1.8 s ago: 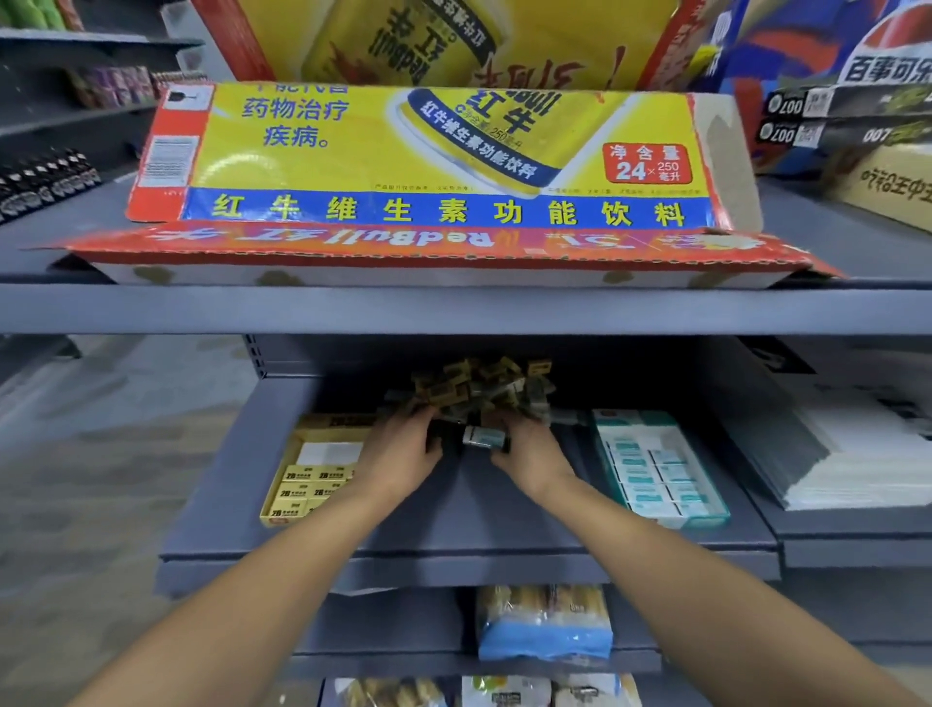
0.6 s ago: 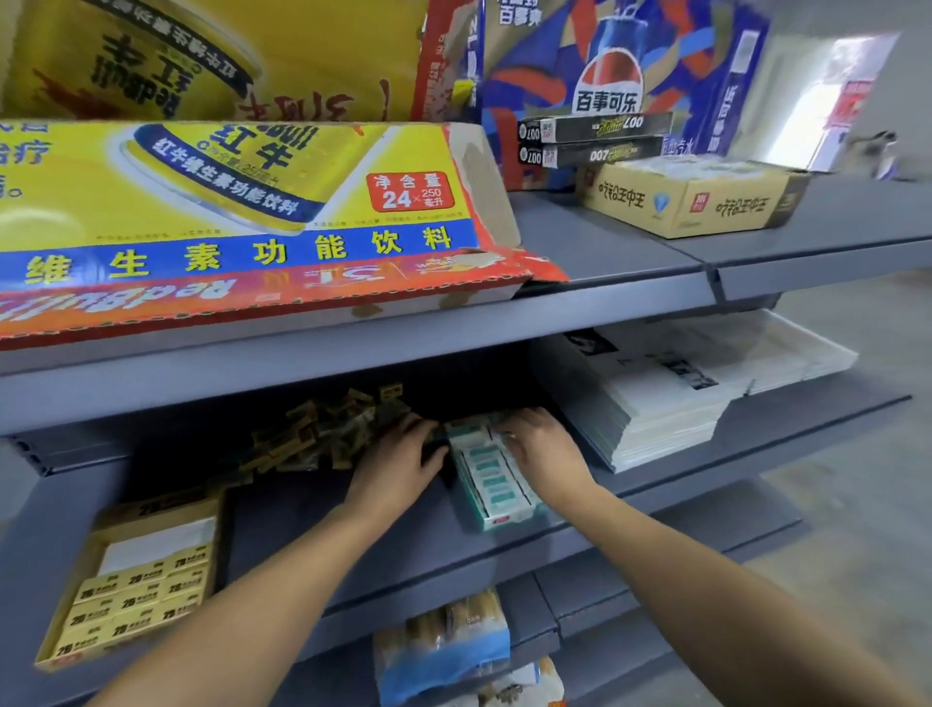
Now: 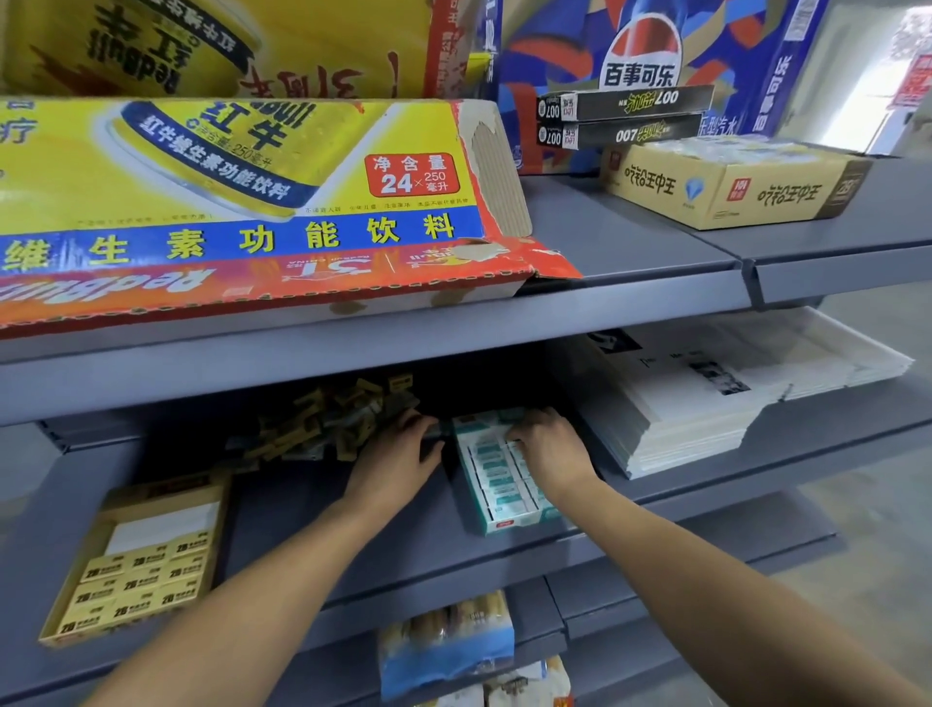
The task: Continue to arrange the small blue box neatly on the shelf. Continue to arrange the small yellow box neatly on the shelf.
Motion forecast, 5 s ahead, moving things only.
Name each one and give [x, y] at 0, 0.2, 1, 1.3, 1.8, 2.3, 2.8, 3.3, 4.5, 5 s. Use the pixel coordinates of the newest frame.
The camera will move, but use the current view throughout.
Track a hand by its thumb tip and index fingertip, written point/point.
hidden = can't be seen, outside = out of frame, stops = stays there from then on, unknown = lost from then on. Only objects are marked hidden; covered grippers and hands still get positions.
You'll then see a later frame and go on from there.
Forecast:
small yellow 2B eraser box: hidden hidden hidden hidden [349, 465] [347, 470] [344, 467] [340, 464] [95, 539] [97, 543]
left hand: [441, 440]/[434, 419] [437, 442]/[431, 420] [284, 475]/[286, 451] [267, 472]/[269, 448] [321, 478]/[315, 446] [335, 485]/[337, 445] [330, 476]/[333, 450] [325, 473]/[330, 445] outside [1, 585]/[13, 545]
right hand: [537, 462]/[512, 452] [529, 450]/[512, 451] [346, 456]/[358, 448] [337, 445]/[360, 438] [364, 472]/[351, 442] [362, 456]/[352, 451] [354, 478]/[355, 448] [351, 478]/[357, 452] [109, 535]/[113, 527] [113, 548]/[111, 547]

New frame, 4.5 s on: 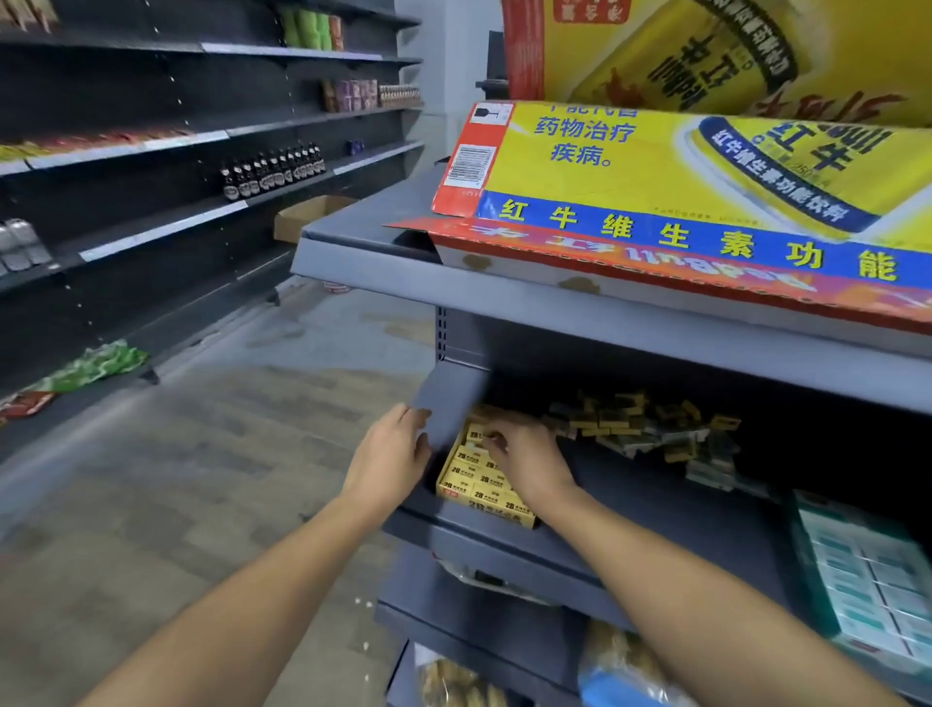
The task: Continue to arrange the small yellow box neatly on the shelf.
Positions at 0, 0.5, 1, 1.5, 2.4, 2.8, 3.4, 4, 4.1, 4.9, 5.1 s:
small yellow 2B eraser box: hidden hidden hidden hidden [662, 486] [668, 500] [676, 502] [592, 461] [563, 451] [496, 450] [502, 452]
left hand: [419, 436]/[425, 412] [431, 435]/[438, 413] [566, 444]/[570, 416] [565, 435]/[569, 406] [624, 501]/[626, 461] [639, 505]/[646, 478] [652, 508]/[662, 476] [567, 471]/[577, 441] [529, 463]/[542, 440] [445, 452]/[455, 428] [462, 451]/[471, 432]
right hand: [486, 436]/[485, 431] [484, 446]/[477, 444] [617, 451]/[609, 440] [627, 432]/[612, 404] [673, 487]/[665, 465] [674, 499]/[671, 482] [675, 499]/[678, 486] [599, 473]/[597, 459] [574, 463]/[570, 448] [507, 450]/[499, 449] [513, 455]/[501, 454]

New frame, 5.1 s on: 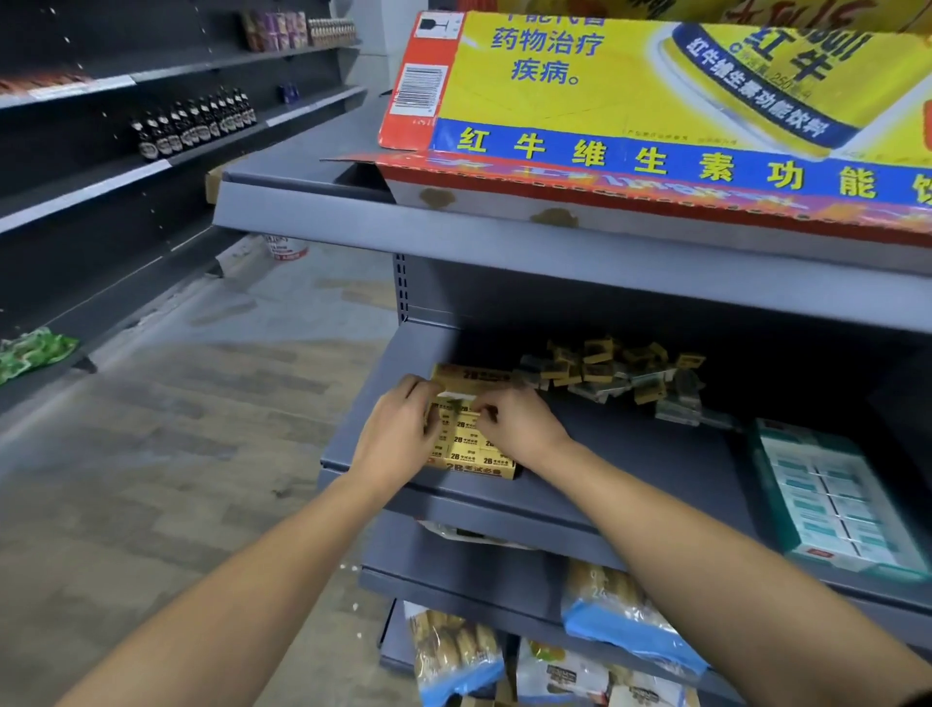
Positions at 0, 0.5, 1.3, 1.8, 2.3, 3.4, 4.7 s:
small yellow 2B eraser box: [473, 410] hidden hidden [497, 413] stops
small yellow 2B eraser box: hidden hidden hidden [623, 404] [633, 415] [647, 420] hidden
left hand: [431, 413]/[440, 393] [541, 399]/[543, 376] [547, 393]/[550, 373] [599, 418]/[603, 392] [611, 421]/[617, 395] [625, 429]/[625, 395] [435, 402]/[455, 377]
right hand: [484, 411]/[472, 412] [592, 398]/[578, 385] [612, 400]/[600, 378] [634, 421]/[628, 397] [640, 424]/[640, 403] [657, 406]/[655, 398] [507, 403]/[499, 403]

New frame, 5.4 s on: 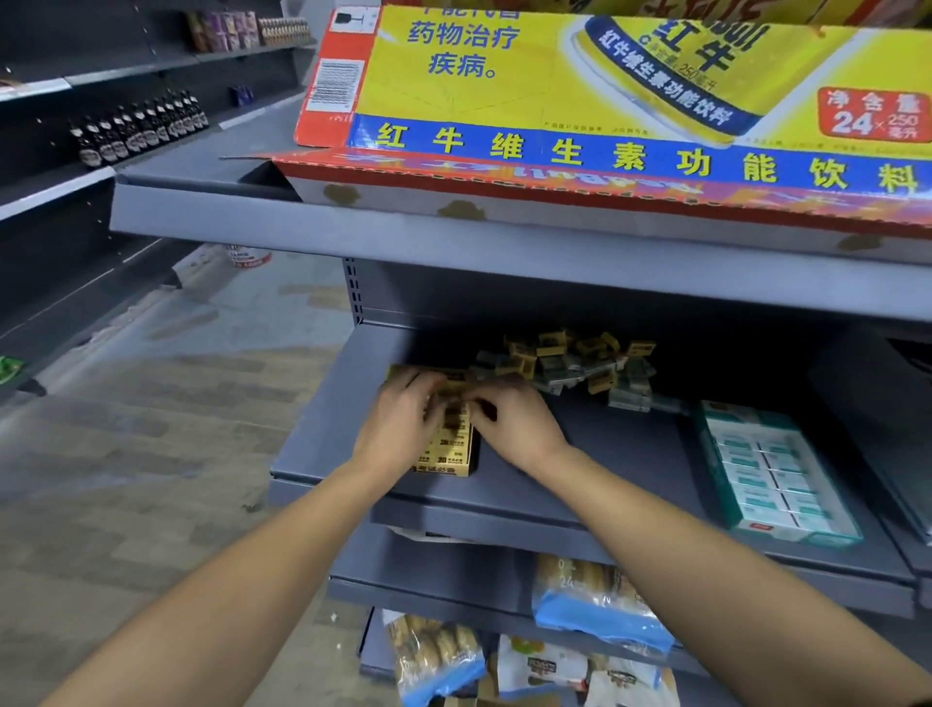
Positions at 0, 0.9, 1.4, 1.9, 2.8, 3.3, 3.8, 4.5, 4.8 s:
small yellow 2B eraser box: hidden hidden [541, 389] [594, 405] [599, 402] [584, 402] [465, 393] [394, 388] [396, 389]
left hand: [434, 398]/[443, 380] [473, 382]/[479, 361] [526, 405]/[525, 372] [575, 405]/[577, 396] [583, 418]/[586, 401] [570, 409]/[575, 382] [441, 402]/[444, 384] [327, 414]/[340, 392] [340, 414]/[352, 391]
right hand: [474, 405]/[461, 401] [533, 372]/[518, 348] [556, 405]/[554, 381] [606, 417]/[607, 391] [615, 405]/[614, 389] [594, 411]/[595, 394] [478, 402]/[475, 392] [400, 393]/[394, 385] [398, 395]/[397, 392]

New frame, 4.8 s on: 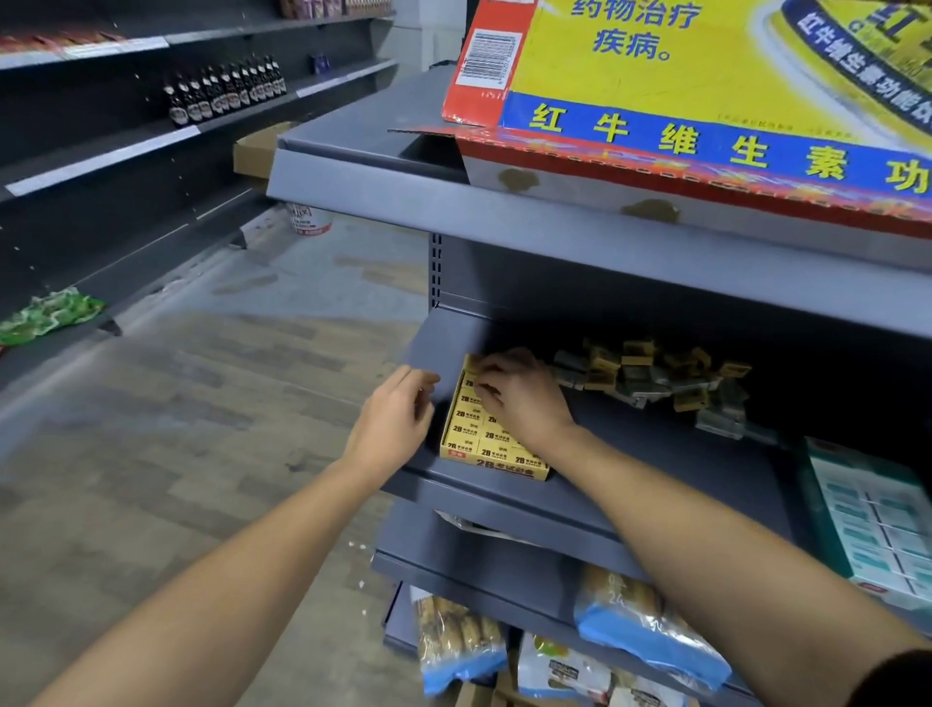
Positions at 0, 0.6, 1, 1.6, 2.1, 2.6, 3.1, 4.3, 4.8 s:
small yellow 2B eraser box: hidden hidden hidden hidden hidden [671, 417] [699, 429] [634, 405] [504, 390]
left hand: [421, 399]/[435, 378] [447, 390]/[455, 383] [438, 396]/[452, 403] [551, 392]/[554, 375] [564, 387]/[566, 372] [635, 423]/[641, 398] [668, 429]/[680, 403] [608, 413]/[609, 388] [453, 398]/[458, 373]
right hand: [478, 387]/[476, 383] [548, 386]/[544, 381] [557, 403]/[542, 405] [624, 393]/[614, 376] [615, 392]/[603, 362] [668, 426]/[669, 405] [695, 440]/[701, 414] [637, 415]/[634, 403] [510, 392]/[504, 381]

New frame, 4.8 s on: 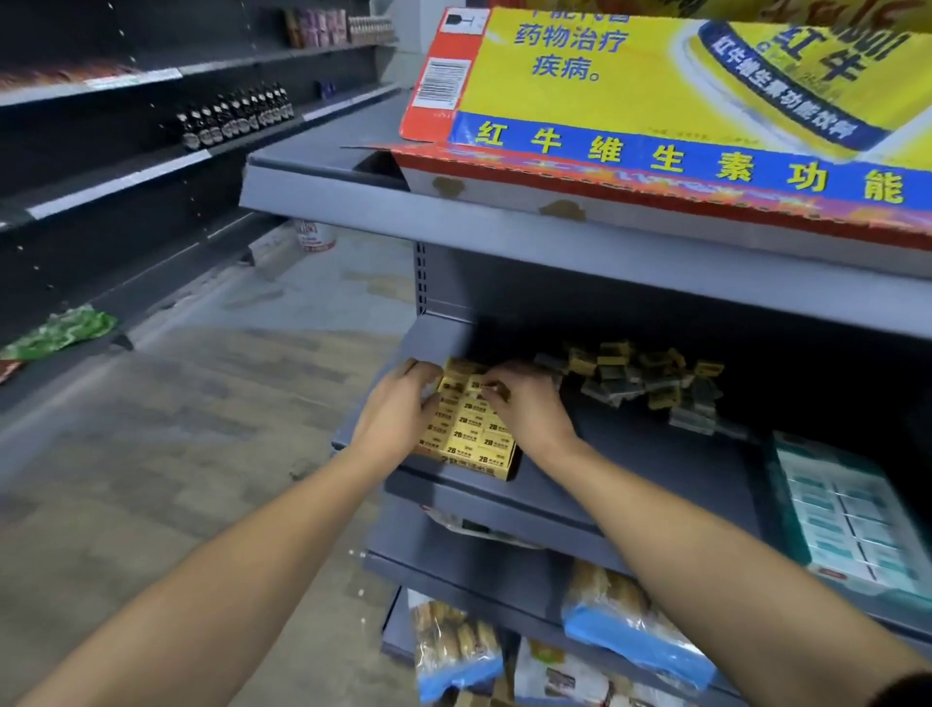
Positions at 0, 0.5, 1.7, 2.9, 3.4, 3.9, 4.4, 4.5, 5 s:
small yellow 2B eraser box: hidden hidden hidden hidden [624, 399] [641, 410] [648, 407] [651, 404] [599, 397]
left hand: [432, 395]/[438, 372] [433, 388]/[434, 365] [548, 392]/[552, 364] [570, 384]/[572, 358] [605, 406]/[612, 367] [622, 411]/[629, 388] [630, 421]/[632, 404] [626, 417]/[629, 396] [588, 406]/[595, 384]
right hand: [487, 389]/[482, 380] [487, 390]/[480, 388] [576, 402]/[566, 385] [598, 392]/[600, 353] [648, 397]/[635, 384] [647, 426]/[654, 398] [649, 409]/[647, 391] [656, 407]/[658, 387] [613, 413]/[610, 401]

